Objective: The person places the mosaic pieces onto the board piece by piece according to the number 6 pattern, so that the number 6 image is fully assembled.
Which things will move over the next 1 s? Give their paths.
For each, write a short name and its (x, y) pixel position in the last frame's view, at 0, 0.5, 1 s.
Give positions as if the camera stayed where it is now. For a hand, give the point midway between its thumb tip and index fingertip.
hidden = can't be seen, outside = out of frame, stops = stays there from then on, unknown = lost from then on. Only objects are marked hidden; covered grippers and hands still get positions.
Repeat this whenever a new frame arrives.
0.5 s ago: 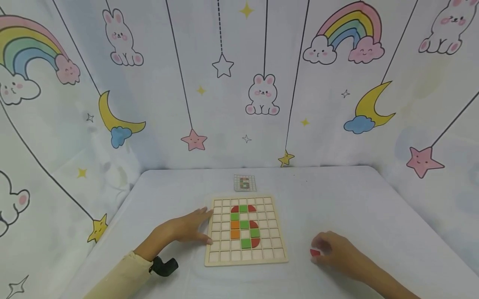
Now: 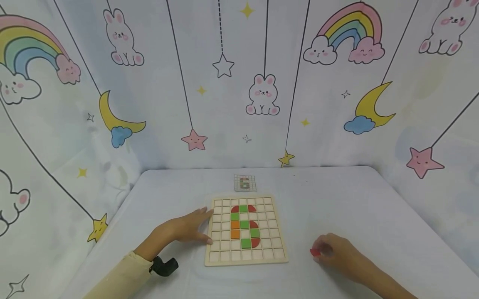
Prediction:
red quarter-circle mosaic piece: (315, 252) (303, 244) (272, 236)
right hand: (315, 256) (303, 249) (274, 240)

